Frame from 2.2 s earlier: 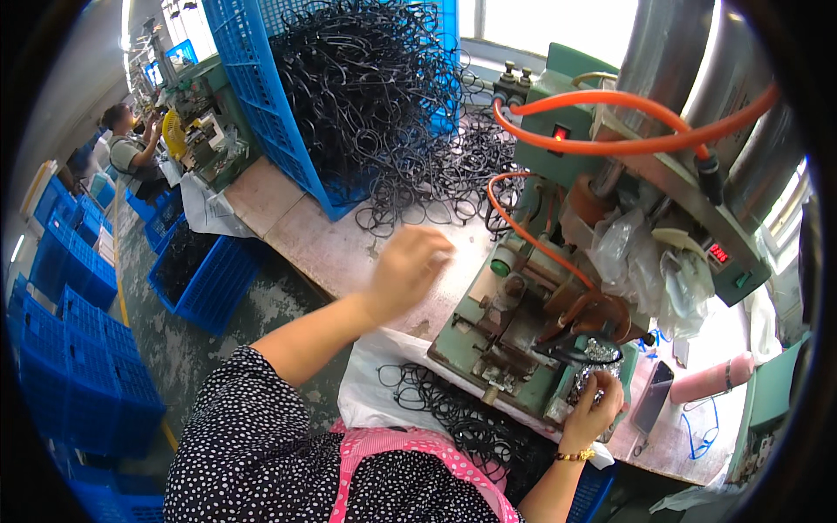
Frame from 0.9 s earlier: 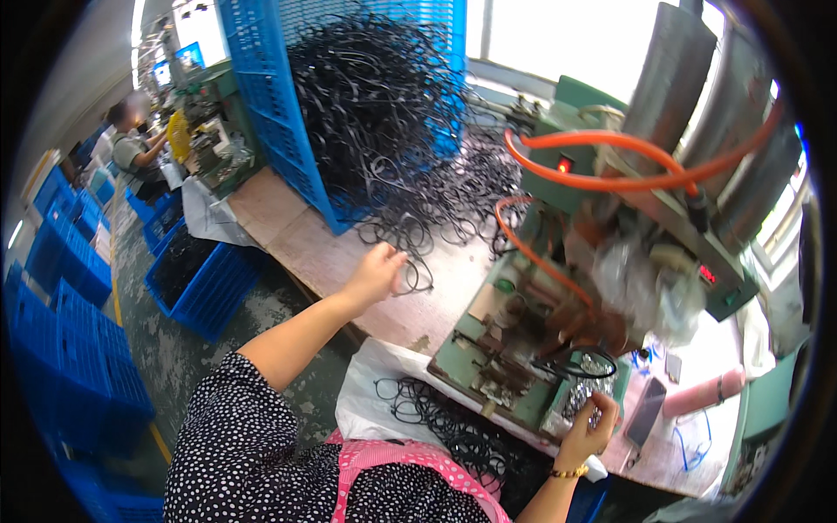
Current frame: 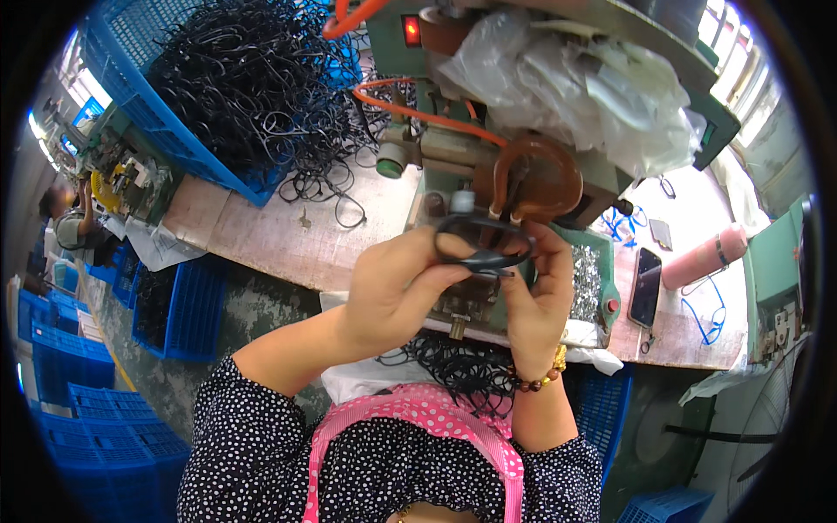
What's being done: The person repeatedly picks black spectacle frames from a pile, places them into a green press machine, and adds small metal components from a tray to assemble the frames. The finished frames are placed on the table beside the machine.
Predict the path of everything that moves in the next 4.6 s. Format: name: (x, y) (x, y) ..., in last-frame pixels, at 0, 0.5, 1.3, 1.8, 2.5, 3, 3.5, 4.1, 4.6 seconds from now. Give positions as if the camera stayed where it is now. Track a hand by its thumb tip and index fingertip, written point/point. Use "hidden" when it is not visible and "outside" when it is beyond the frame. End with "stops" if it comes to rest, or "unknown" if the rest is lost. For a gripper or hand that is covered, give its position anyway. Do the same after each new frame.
black spectacle frame: (481, 243) (499, 251) (492, 233) (512, 240) (589, 309) (589, 309) hidden hidden hidden
left hand: (454, 266)/(458, 254) (482, 281)/(474, 264) (473, 260)/(471, 248) (482, 265)/(477, 253) (371, 414)/(442, 407) unknown
right hand: (503, 262)/(528, 228) (619, 294)/(630, 281) outside unknown

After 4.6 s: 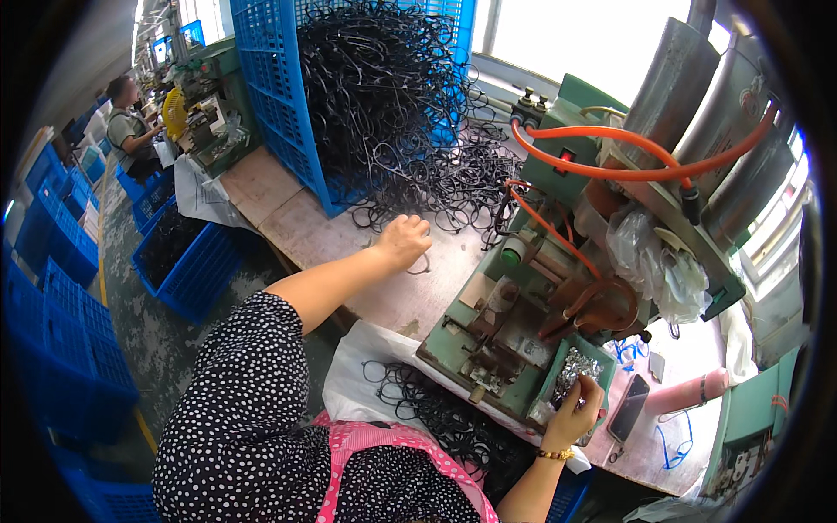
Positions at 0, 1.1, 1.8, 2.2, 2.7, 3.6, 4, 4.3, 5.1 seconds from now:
black spectacle frame: (416, 251) (414, 280) (431, 265) (434, 301) (435, 275) (427, 270) (508, 250) (507, 253) (549, 349)
left hand: (417, 246)/(422, 245) (382, 265)/(384, 254) (423, 268)/(416, 261) (451, 292)/(443, 290) (434, 274)/(431, 271) (418, 267)/(425, 262) (492, 258)/(503, 245) (490, 260)/(501, 250) (526, 363)/(531, 342)
right hand: (581, 384)/(581, 378) (579, 391)/(581, 385) (582, 382)/(587, 371) (579, 387)/(582, 377) (574, 387)/(577, 379) (564, 379)/(572, 367) (530, 346)/(563, 324) (528, 343)/(565, 319) (606, 400)/(616, 390)

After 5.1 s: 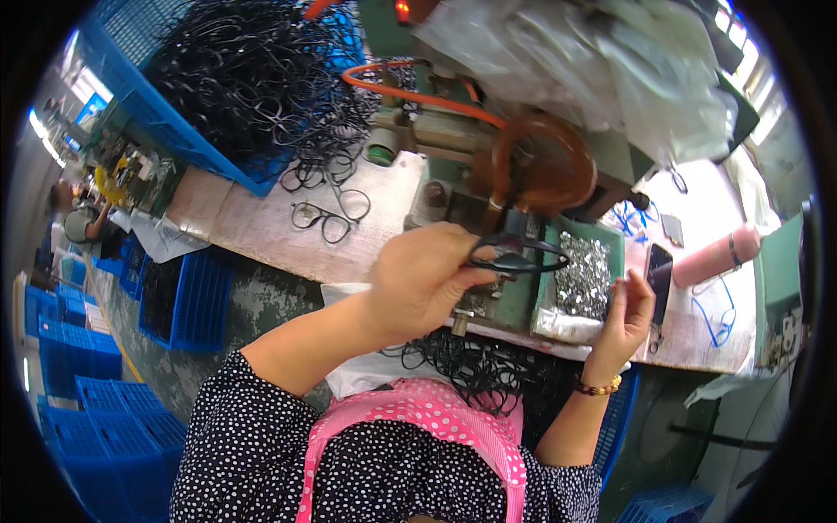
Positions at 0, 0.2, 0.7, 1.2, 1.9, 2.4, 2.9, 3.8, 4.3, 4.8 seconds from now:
black spectacle frame: (515, 254) (543, 258) (550, 248) (540, 242) (540, 242) hidden hidden hidden hidden hidden
black spectacle frame: (320, 222) (320, 222) (320, 222) (327, 226) (325, 237) (365, 183) (393, 166) (513, 224) (510, 230) (556, 243)
left hand: (488, 281)/(482, 254) (500, 282)/(493, 254) (492, 270)/(485, 250) (351, 258)/(343, 252) (317, 242)/(326, 244) (343, 204)/(361, 177) (371, 179)/(385, 157) (479, 260)/(484, 247) (485, 271)/(489, 249) (405, 230)/(401, 210)
right hand: (623, 289)/(632, 274) (588, 292)/(596, 276) (587, 280)/(591, 273) (590, 282)/(593, 276) (586, 286)/(587, 274) (525, 266)/(527, 250) (508, 257)/(512, 245) (540, 258)/(560, 228) (590, 296)/(596, 282) (574, 285)/(578, 280)

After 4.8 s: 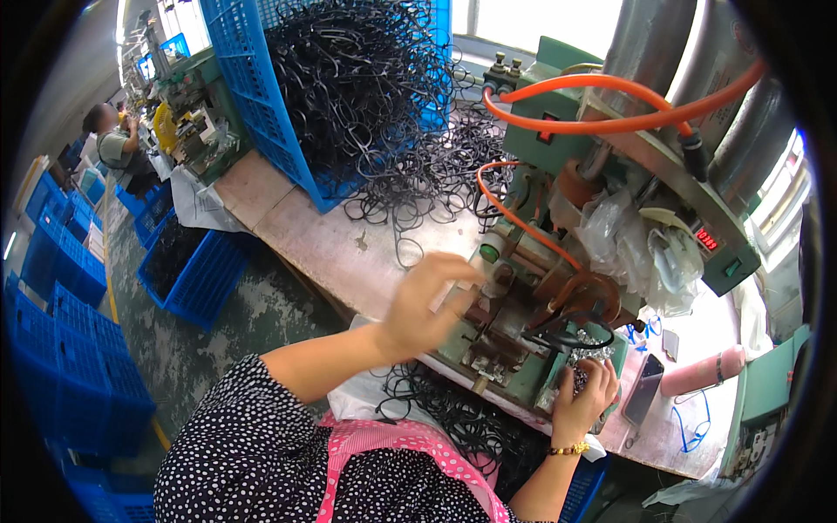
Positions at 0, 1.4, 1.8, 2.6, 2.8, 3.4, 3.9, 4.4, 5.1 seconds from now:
black spectacle frame: (407, 241) (416, 234) (413, 244) (506, 264) (553, 314) (571, 334) stops
black spectacle frame: hidden hidden hidden (411, 250) (411, 250) (411, 250) (411, 250) (427, 253) (397, 260)
left hand: (464, 292)/(467, 275) (399, 214)/(417, 204) (397, 247)/(408, 239) (484, 287)/(496, 276) (516, 327)/(526, 319) (529, 347)/(537, 328) (541, 352)/(547, 330) (435, 277)/(442, 261) (395, 273)/(389, 266)
right hand: (577, 374)/(582, 371) (581, 378)/(587, 374) (575, 358)/(584, 350) (531, 328)/(564, 299) (561, 345)/(583, 323) (622, 383)/(634, 371) (575, 373)/(582, 368) (580, 373)/(585, 372) (587, 376)/(588, 372)

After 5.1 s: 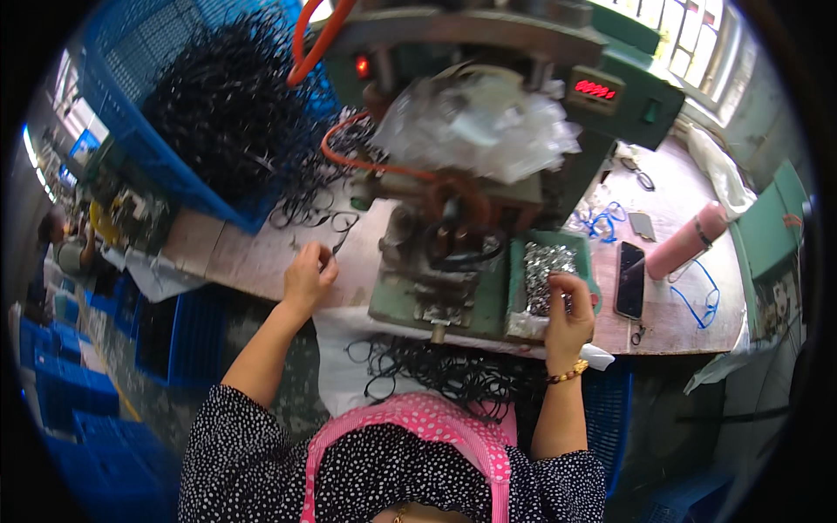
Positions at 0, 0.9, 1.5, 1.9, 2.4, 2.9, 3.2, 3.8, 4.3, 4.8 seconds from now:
black spectacle frame: (335, 248) (357, 180) (482, 244) (483, 249) (501, 247) (501, 247) (501, 247) (501, 247) hidden hidden
black spectacle frame: (332, 220) (332, 220) (332, 220) (332, 220) (336, 226) (334, 256) (314, 281) (337, 197) (390, 244) (475, 253)
left hand: (332, 261)/(324, 257) (332, 193)/(348, 178) (448, 271)/(446, 256) (450, 276)/(447, 258) (360, 234)/(350, 217) (339, 276)/(333, 266) (315, 291)/(315, 289) (322, 210)/(339, 193) (376, 251)/(385, 236) (452, 273)/(442, 256)
right hand: (555, 288)/(553, 284) (453, 261)/(480, 221) (565, 274)/(577, 250) (540, 296)/(543, 282) (553, 282)/(556, 279) (550, 287)/(549, 276) (549, 291)/(548, 281) (483, 260)/(497, 233) (456, 262)/(480, 224) (571, 275)/(582, 254)

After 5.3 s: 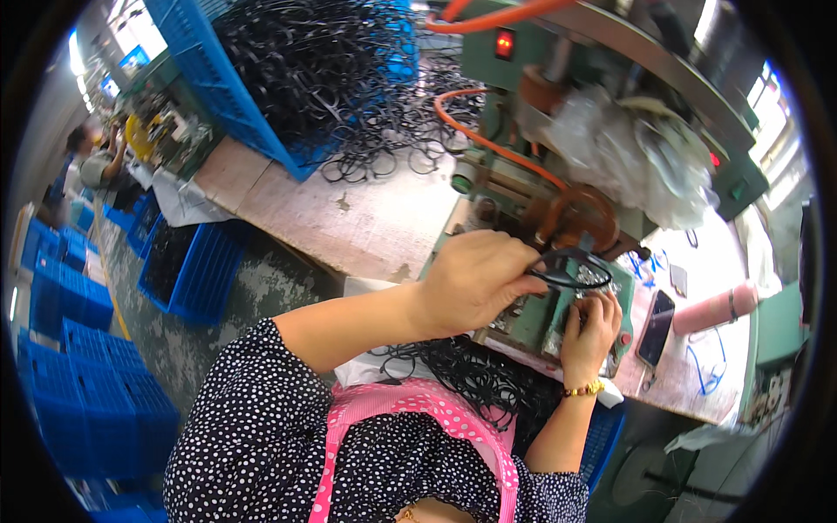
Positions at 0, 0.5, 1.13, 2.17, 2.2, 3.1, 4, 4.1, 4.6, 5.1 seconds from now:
black spectacle frame: hidden hidden (354, 194) (414, 181) (426, 175) (549, 265) (580, 274) (581, 274) (575, 279) (575, 279)
black spectacle frame: hidden hidden hidden hidden hidden hidden hidden hidden (348, 115) (389, 138)
left hand: (533, 290)/(532, 263) (375, 200)/(367, 177) (343, 197)/(342, 189) (392, 192)/(404, 181) (405, 189)/(418, 177) (517, 284)/(521, 264) (533, 288)/(530, 267) (514, 273)/(513, 255) (354, 137)/(354, 127) (378, 157)/(386, 156)
right hand: (578, 309)/(583, 306) (583, 316)/(588, 313) (603, 315)/(607, 310) (541, 285)/(566, 259) (536, 281)/(565, 253) (615, 307)/(628, 289) (580, 315)/(587, 312) (585, 313)/(591, 310) (599, 319)/(602, 318) (601, 324)/(603, 317)

